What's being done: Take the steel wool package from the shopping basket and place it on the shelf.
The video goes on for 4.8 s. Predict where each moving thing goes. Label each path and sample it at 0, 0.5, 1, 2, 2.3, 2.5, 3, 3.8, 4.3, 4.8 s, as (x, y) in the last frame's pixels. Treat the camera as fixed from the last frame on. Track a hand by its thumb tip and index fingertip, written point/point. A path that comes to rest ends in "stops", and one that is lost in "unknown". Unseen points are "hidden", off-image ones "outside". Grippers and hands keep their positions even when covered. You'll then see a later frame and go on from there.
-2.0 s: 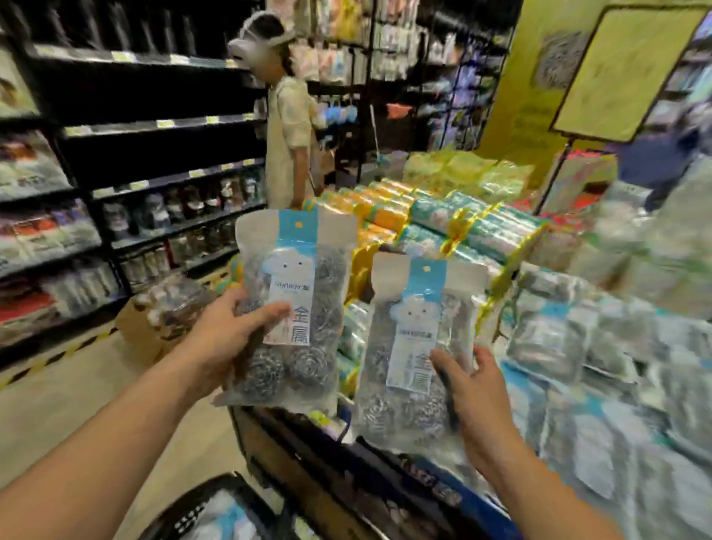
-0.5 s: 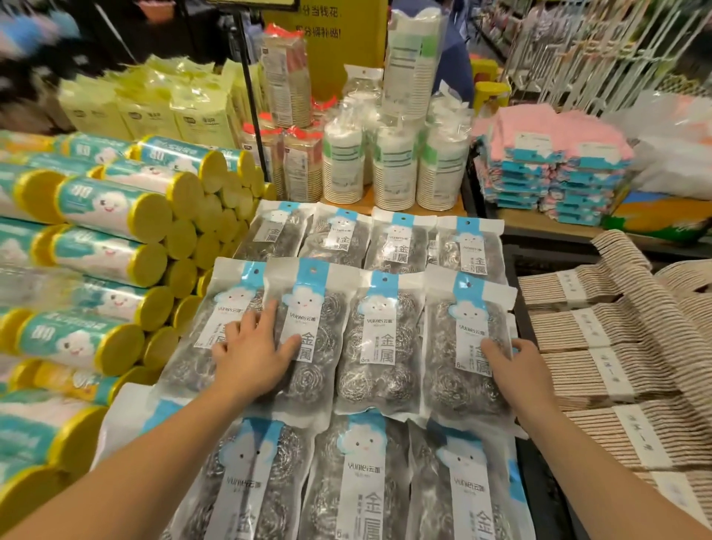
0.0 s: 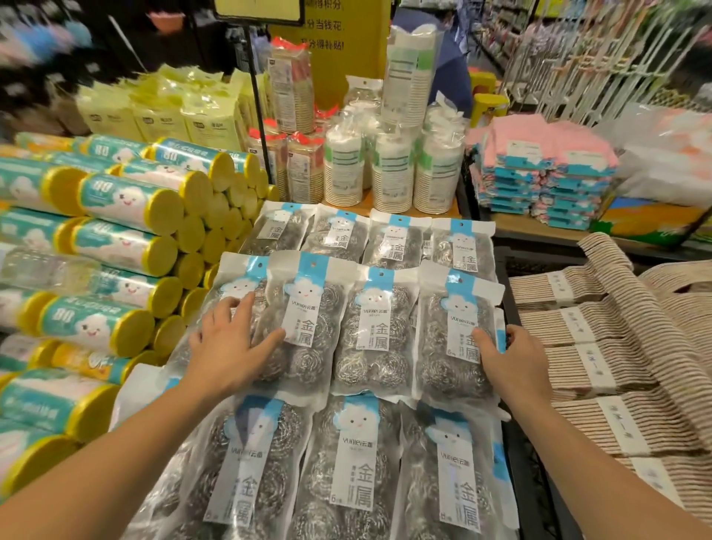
steel wool package: (458, 337) (445, 347) stops
steel wool package: hidden hidden outside outside outside outside outside outside hidden (97, 504)
left hand: (281, 322)/(250, 285) outside outside outside outside outside outside outside unknown
right hand: (475, 327)/(502, 330) (122, 356)/(159, 325) outside outside outside outside outside outside outside (189, 412)/(296, 359)

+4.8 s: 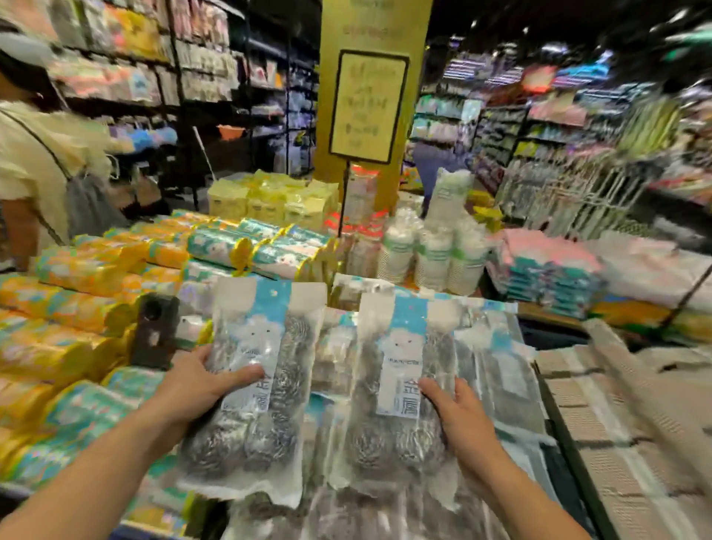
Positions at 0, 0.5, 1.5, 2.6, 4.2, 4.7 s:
steel wool package: (254, 390) (307, 440) (316, 411) stops
steel wool package: (400, 395) (447, 469) (445, 428) stops
steel wool package: hidden hidden outside outside (169, 374) (373, 281)
steel wool package: hidden hidden outside outside (290, 401) (452, 315)
left hand: (267, 378)/(247, 361) (320, 431)/(293, 413) (116, 451)/(70, 436) outside (130, 367)/(128, 344) (360, 278)/(351, 281)
right hand: (421, 366)/(443, 360) (469, 449)/(471, 454) (193, 425)/(204, 393) outside (268, 394)/(281, 375) (459, 295)/(459, 305)

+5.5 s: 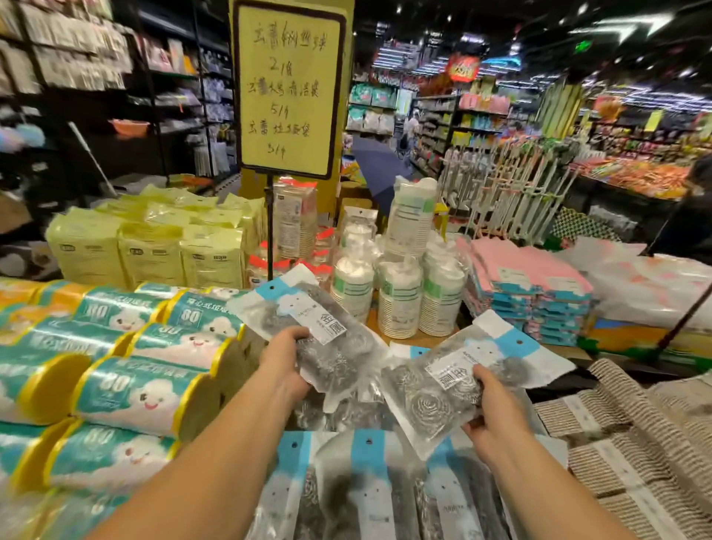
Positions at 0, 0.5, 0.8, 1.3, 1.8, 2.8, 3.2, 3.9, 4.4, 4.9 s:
steel wool package: (311, 332) (323, 362) (324, 364) (329, 362) (329, 351) stops
steel wool package: (467, 379) (483, 375) (460, 373) (456, 370) stops
left hand: (314, 335)/(320, 328) (343, 362)/(346, 359) (342, 368)/(345, 374) (336, 365)/(330, 386) (216, 511)/(191, 531) unknown
right hand: (464, 366)/(462, 375) (479, 362)/(477, 366) (457, 359)/(455, 369) (459, 372)/(462, 381) (373, 428)/(384, 433) unknown

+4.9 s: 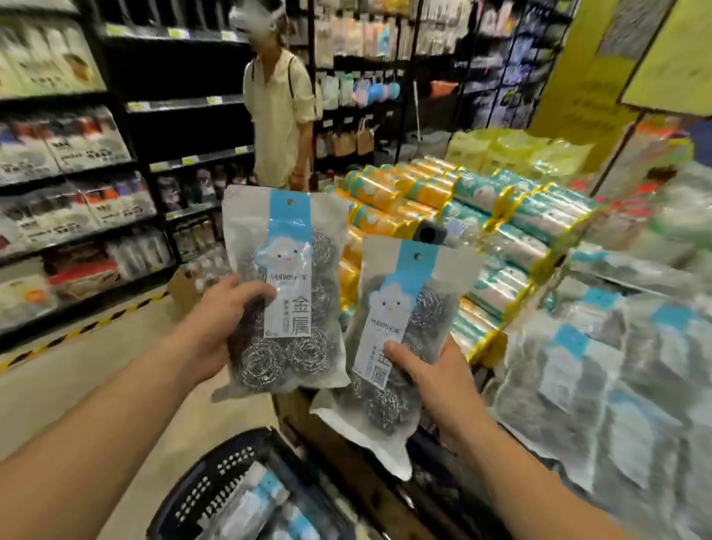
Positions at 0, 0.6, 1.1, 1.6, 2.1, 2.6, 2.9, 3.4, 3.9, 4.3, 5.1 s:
steel wool package: (284, 292) (693, 278) (669, 268) (636, 278) (653, 282) (662, 288) stops
steel wool package: (392, 340) outside outside outside outside outside stops
left hand: (278, 296)/(275, 286) (711, 275)/outside (702, 263)/(695, 267) (666, 270)/(660, 280) (679, 266)/(667, 280) (692, 266)/(653, 273) (705, 245)/(688, 251) (515, 316)/(469, 294) (238, 476)/(225, 463) (235, 500)/(225, 489) (237, 522)/(233, 505)
right hand: (385, 347)/(396, 325) outside outside outside outside outside outside (571, 321)/(571, 309) (288, 481)/(293, 472) outside outside

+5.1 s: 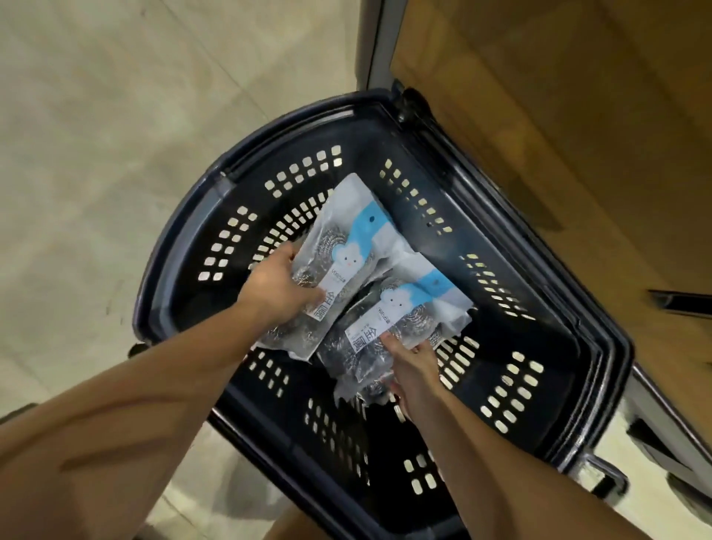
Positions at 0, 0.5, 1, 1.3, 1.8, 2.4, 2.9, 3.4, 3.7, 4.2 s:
steel wool package: (332, 265) (334, 324) hidden hidden hidden hidden hidden hidden hidden hidden
steel wool package: (392, 321) (598, 434) hidden hidden hidden hidden hidden hidden hidden hidden
left hand: (324, 295)/(307, 262) (401, 439)/(291, 342) unknown
right hand: (380, 337)/(398, 335) (627, 498)/(624, 389) unknown

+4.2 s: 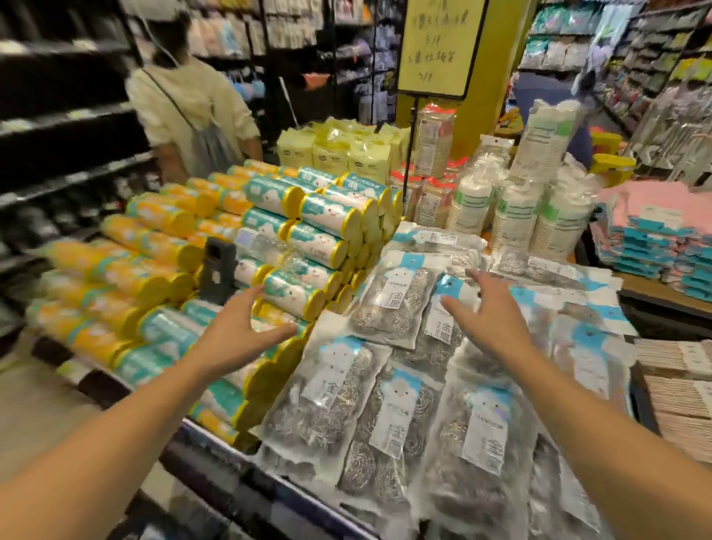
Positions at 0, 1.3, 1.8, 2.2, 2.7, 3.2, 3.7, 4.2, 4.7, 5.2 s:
steel wool package: hidden outside outside outside outside outside (318, 329) (335, 355) (344, 365) (350, 368)
steel wool package: hidden outside outside outside outside (127, 517) (512, 416) (517, 438) (522, 436) (537, 446)
left hand: (300, 325)/(266, 281) outside outside outside outside outside (319, 326)/(327, 332) (346, 354)/(350, 359) (351, 372)/(357, 421) (306, 379)/(302, 396)
right hand: (441, 296)/(465, 269) outside outside outside outside (155, 482)/(194, 455) (493, 396)/(503, 405) (502, 423)/(500, 424) (493, 429)/(466, 454) (410, 402)/(403, 428)

